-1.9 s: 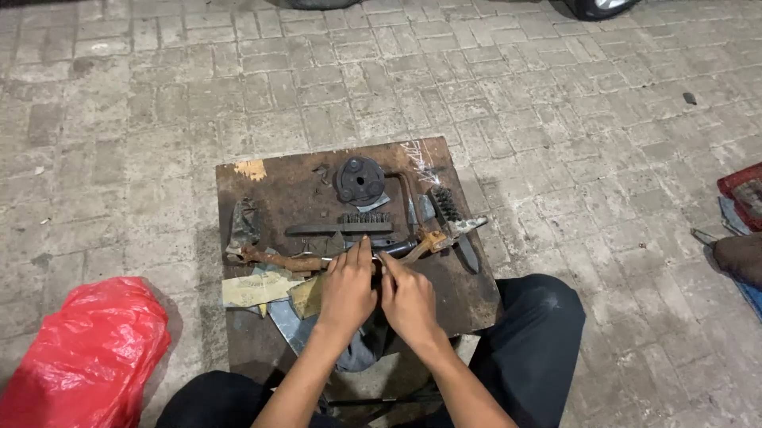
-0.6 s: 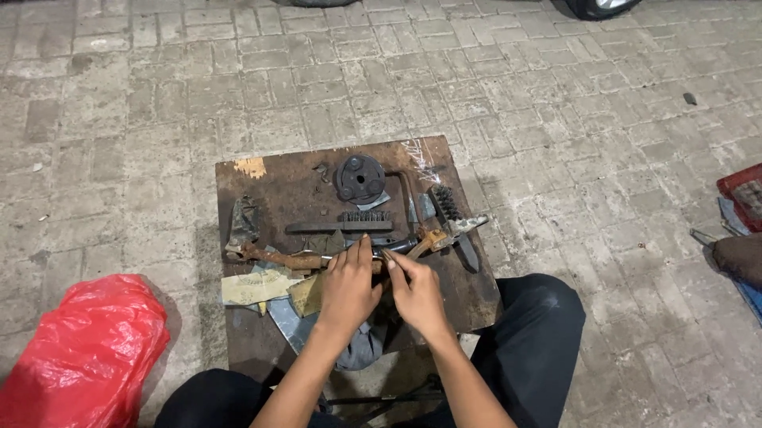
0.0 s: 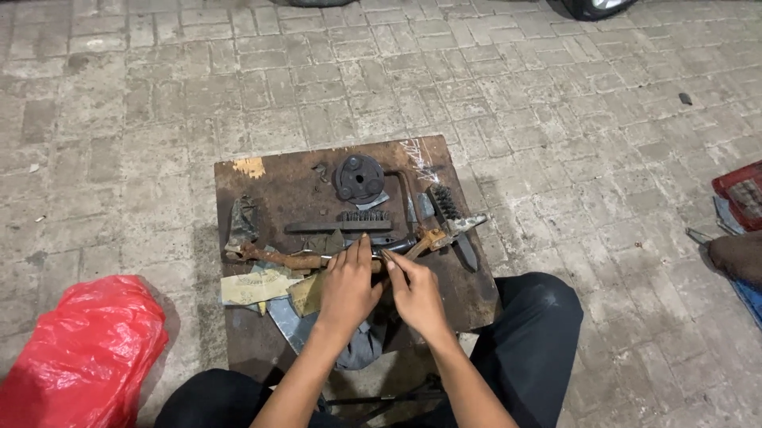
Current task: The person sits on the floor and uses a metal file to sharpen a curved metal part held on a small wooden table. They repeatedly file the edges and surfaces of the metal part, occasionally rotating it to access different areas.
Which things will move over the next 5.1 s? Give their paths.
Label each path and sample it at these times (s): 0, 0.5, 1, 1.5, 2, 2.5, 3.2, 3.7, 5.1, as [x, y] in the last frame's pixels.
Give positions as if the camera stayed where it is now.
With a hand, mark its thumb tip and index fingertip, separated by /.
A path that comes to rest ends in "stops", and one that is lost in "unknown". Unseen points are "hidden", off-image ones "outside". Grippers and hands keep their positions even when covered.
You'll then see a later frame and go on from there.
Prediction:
folded piece of grey sandpaper: [386, 258] [386, 256] [380, 250] [381, 257] [379, 256] [377, 251] [379, 252] hidden [406, 296]

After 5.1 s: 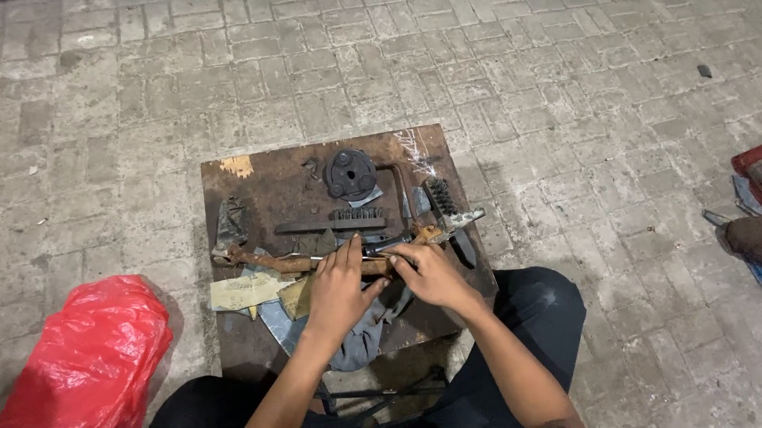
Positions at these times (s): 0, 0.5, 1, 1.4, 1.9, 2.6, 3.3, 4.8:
folded piece of grey sandpaper: [399, 297] [401, 293] [398, 297] [404, 281] [397, 270] [396, 274] [394, 295] [396, 300]
left hand: [380, 283]/[355, 239] [381, 281]/[353, 239] [380, 283]/[353, 240] [383, 282]/[354, 240] [382, 285]/[354, 240] [381, 285]/[354, 240] [374, 296]/[361, 230] [366, 297]/[357, 229]
right hand: [396, 259]/[382, 261] [405, 257]/[390, 260] [399, 259]/[381, 258] [410, 253]/[394, 247] [402, 263]/[393, 244] [402, 267]/[392, 251] [401, 308]/[402, 315] [432, 291]/[438, 291]

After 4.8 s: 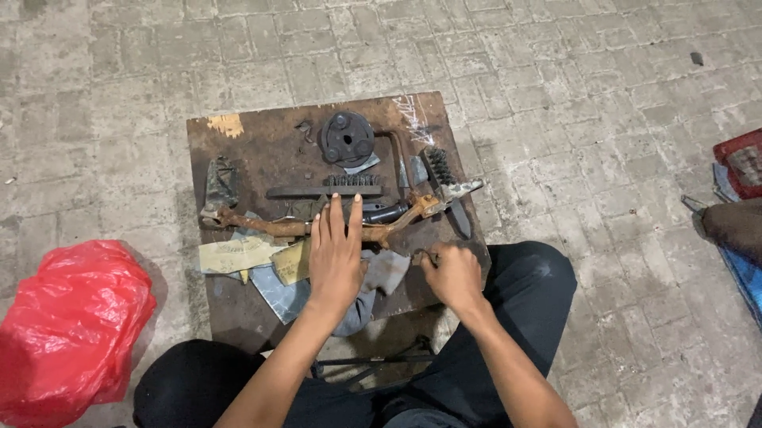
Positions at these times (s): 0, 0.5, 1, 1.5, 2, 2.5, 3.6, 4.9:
left hand: [361, 265]/[356, 195] [363, 265]/[357, 197] [362, 264]/[356, 196] [362, 264]/[357, 195] [362, 263]/[357, 195] [361, 264]/[356, 197] [361, 263]/[356, 196] [375, 249]/[361, 209]
right hand: [427, 261]/[433, 261] [415, 262]/[422, 261] [406, 276]/[400, 274] [426, 276]/[422, 278] [400, 264]/[408, 265] [416, 261]/[424, 258] [418, 277]/[419, 276] [407, 226]/[398, 220]

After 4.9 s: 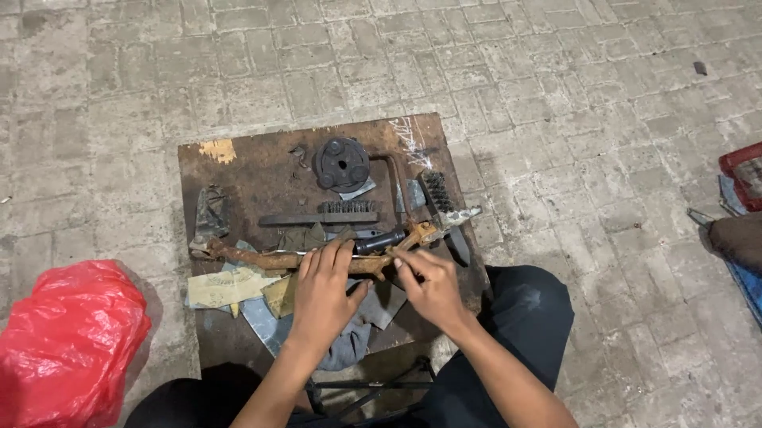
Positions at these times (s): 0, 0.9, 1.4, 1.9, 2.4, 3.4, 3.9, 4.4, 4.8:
right hand: [399, 261]/[390, 254] [397, 257]/[393, 261] [405, 255]/[399, 259] [399, 266]/[391, 267] [394, 262]/[386, 241] [394, 276]/[384, 264] [394, 275]/[384, 265] [393, 277]/[382, 266] [400, 269]/[392, 258]

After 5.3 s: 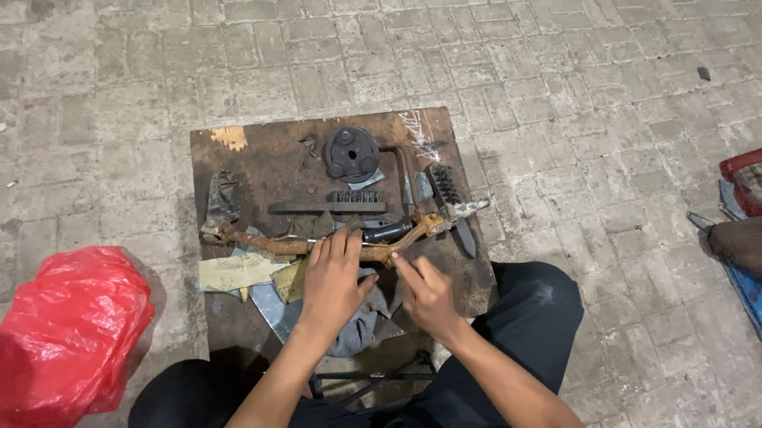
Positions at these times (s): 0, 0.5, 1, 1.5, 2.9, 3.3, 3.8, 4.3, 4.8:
right hand: [401, 269]/[393, 257] [404, 259]/[397, 248] [408, 256]/[398, 242] [409, 251]/[400, 238] [404, 260]/[391, 245] [400, 263]/[392, 238] [397, 266]/[392, 247] [400, 257]/[388, 244] [401, 261]/[388, 245]

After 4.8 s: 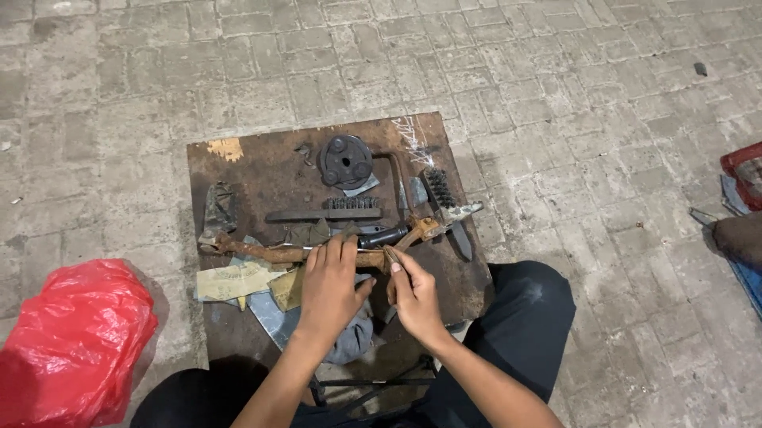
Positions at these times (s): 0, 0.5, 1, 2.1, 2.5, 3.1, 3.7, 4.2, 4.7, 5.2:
folded piece of grey sandpaper: [391, 285] [389, 287] [372, 278] [380, 289] [382, 294] [377, 290] [370, 280] [366, 276] [368, 281] [381, 291]
left hand: [370, 284]/[352, 238] [367, 285]/[352, 240] [358, 289]/[351, 235] [364, 285]/[352, 235] [367, 284]/[352, 236] [362, 287]/[352, 237] [356, 288]/[353, 235] [349, 276]/[353, 235] [350, 282]/[352, 234] [365, 284]/[352, 234]
right hand: [397, 267]/[384, 251] [392, 263]/[381, 242] [378, 273]/[372, 246] [389, 267]/[378, 243] [393, 263]/[382, 245] [382, 261]/[377, 242] [382, 276]/[377, 247] [374, 265]/[367, 240] [378, 279]/[370, 246] [391, 272]/[379, 243]

